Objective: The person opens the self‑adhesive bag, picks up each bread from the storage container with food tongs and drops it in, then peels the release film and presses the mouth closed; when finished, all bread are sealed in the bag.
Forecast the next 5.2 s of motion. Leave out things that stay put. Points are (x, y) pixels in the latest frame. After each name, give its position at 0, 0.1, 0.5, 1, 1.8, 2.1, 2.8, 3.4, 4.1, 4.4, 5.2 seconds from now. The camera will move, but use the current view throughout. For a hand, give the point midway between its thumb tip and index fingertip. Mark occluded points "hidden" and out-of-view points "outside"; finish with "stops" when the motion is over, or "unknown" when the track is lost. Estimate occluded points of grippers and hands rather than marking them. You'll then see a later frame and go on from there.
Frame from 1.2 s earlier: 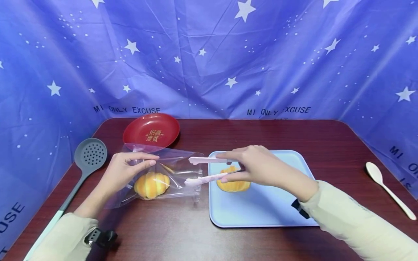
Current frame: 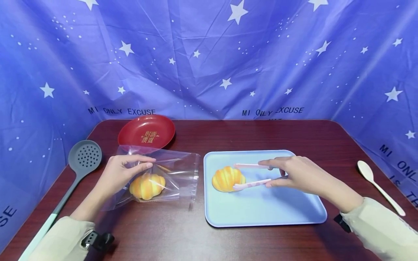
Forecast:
pink food tongs: (266, 174) (266, 174) (266, 176) (257, 169) (220, 169) (208, 167) (195, 172) (190, 169) (186, 174) (188, 168) (185, 162)
golden croissant bread: (229, 179) (229, 179) (228, 179) (219, 169) (185, 170) (174, 167) (164, 168) (158, 167) (157, 169) (157, 167) (157, 160)
right hand: (266, 177) (266, 177) (264, 177) (258, 171) (221, 170) (210, 169) (198, 174) (194, 171) (191, 175) (192, 171) (188, 162)

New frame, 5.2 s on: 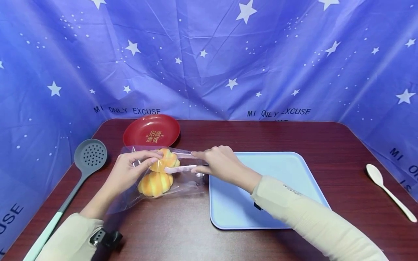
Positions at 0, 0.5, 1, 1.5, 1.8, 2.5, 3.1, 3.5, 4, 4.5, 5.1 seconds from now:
clear plastic self-adhesive bag: (159, 175) (158, 176) (156, 176) (158, 181) (157, 181) (156, 179) (154, 181) stops
pink food tongs: (191, 162) (189, 161) (188, 162) (190, 168) (194, 167) (190, 163) (188, 163) (186, 163) (189, 165) (193, 171) (225, 168)
golden croissant bread: (163, 160) (163, 160) (161, 161) (163, 167) (164, 167) (160, 164) (160, 166) stops
left hand: (161, 160) (161, 159) (157, 157) (156, 158) (157, 158) (154, 155) (156, 158) (160, 159) (156, 158) (159, 161) (159, 160)
right hand: (194, 163) (191, 164) (190, 164) (192, 170) (196, 169) (192, 165) (191, 164) (188, 164) (190, 167) (195, 172) (225, 171)

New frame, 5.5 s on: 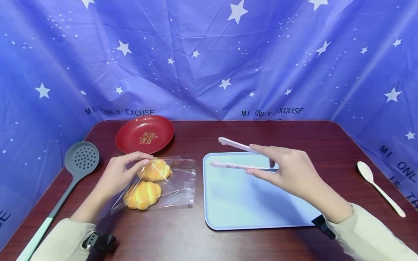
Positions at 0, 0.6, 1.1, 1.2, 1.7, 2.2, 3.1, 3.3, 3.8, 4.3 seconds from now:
pink food tongs: (249, 158) (315, 153) (342, 161) (344, 163) (343, 174) (340, 179) (338, 183) (334, 183) stops
right hand: (253, 161) (312, 156) (343, 164) (345, 166) (344, 175) (338, 185) (337, 179) (338, 175) (313, 158) (269, 153)

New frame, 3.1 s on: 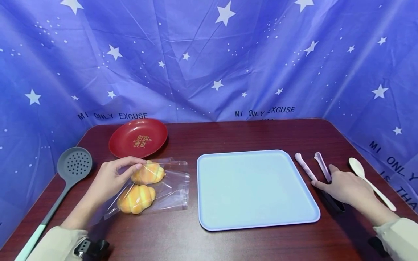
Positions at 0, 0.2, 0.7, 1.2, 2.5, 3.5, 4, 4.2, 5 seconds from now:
clear plastic self-adhesive bag: (144, 187) (144, 187) (144, 187) (144, 187) (143, 188) (142, 187) (142, 187) (143, 187) (145, 203)
golden croissant bread: (137, 199) (137, 199) (137, 199) (137, 199) (137, 199) (137, 199) (137, 199) (137, 199) (154, 207)
golden croissant bread: (148, 173) (148, 173) (148, 173) (148, 173) (148, 173) (148, 173) (148, 173) (148, 173) (151, 181)
left hand: (145, 166) (146, 166) (147, 166) (146, 166) (146, 165) (146, 164) (146, 164) (145, 165) (152, 161)
right hand: (328, 175) (328, 172) (303, 155) (259, 153) (185, 180) (169, 194) (166, 201) (167, 199) (190, 198)

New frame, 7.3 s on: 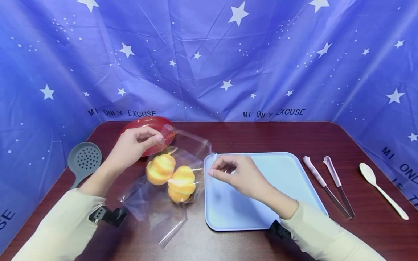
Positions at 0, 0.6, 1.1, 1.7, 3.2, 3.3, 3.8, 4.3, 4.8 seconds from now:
clear plastic self-adhesive bag: (167, 181) (173, 151) (171, 145) (171, 138) (168, 158) (164, 154) (158, 147) (166, 158) (169, 157)
golden croissant bread: (182, 183) (189, 153) (190, 149) (192, 151) (182, 171) (181, 166) (183, 171) (184, 174) (185, 169)
golden croissant bread: (161, 168) (158, 152) (158, 153) (161, 155) (157, 176) (155, 172) (148, 177) (156, 175) (158, 173)
left hand: (164, 139) (139, 121) (130, 118) (128, 116) (130, 140) (125, 137) (108, 124) (131, 144) (129, 142)
right hand: (213, 174) (221, 136) (217, 121) (215, 120) (204, 144) (206, 139) (207, 127) (199, 149) (211, 140)

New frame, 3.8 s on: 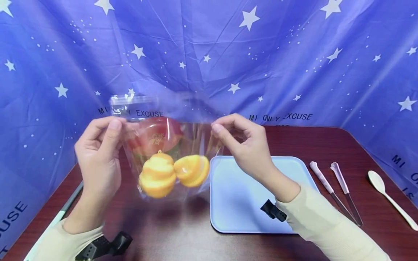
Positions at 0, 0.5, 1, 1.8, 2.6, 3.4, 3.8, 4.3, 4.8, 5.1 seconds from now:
clear plastic self-adhesive bag: (170, 146) (176, 157) (178, 156) (182, 162) (181, 162) (181, 163) stops
golden croissant bread: (192, 170) (192, 174) (193, 169) (196, 177) (195, 178) stops
golden croissant bread: (157, 175) (165, 174) (166, 172) (168, 181) stops
left hand: (123, 123) (142, 143) (141, 141) (144, 142) (150, 139) (153, 138) (155, 139) (156, 140) (160, 142) (164, 144)
right hand: (217, 129) (208, 150) (220, 142) (221, 142) (218, 126) (148, 134) (151, 136) (154, 136) (160, 136) (162, 136)

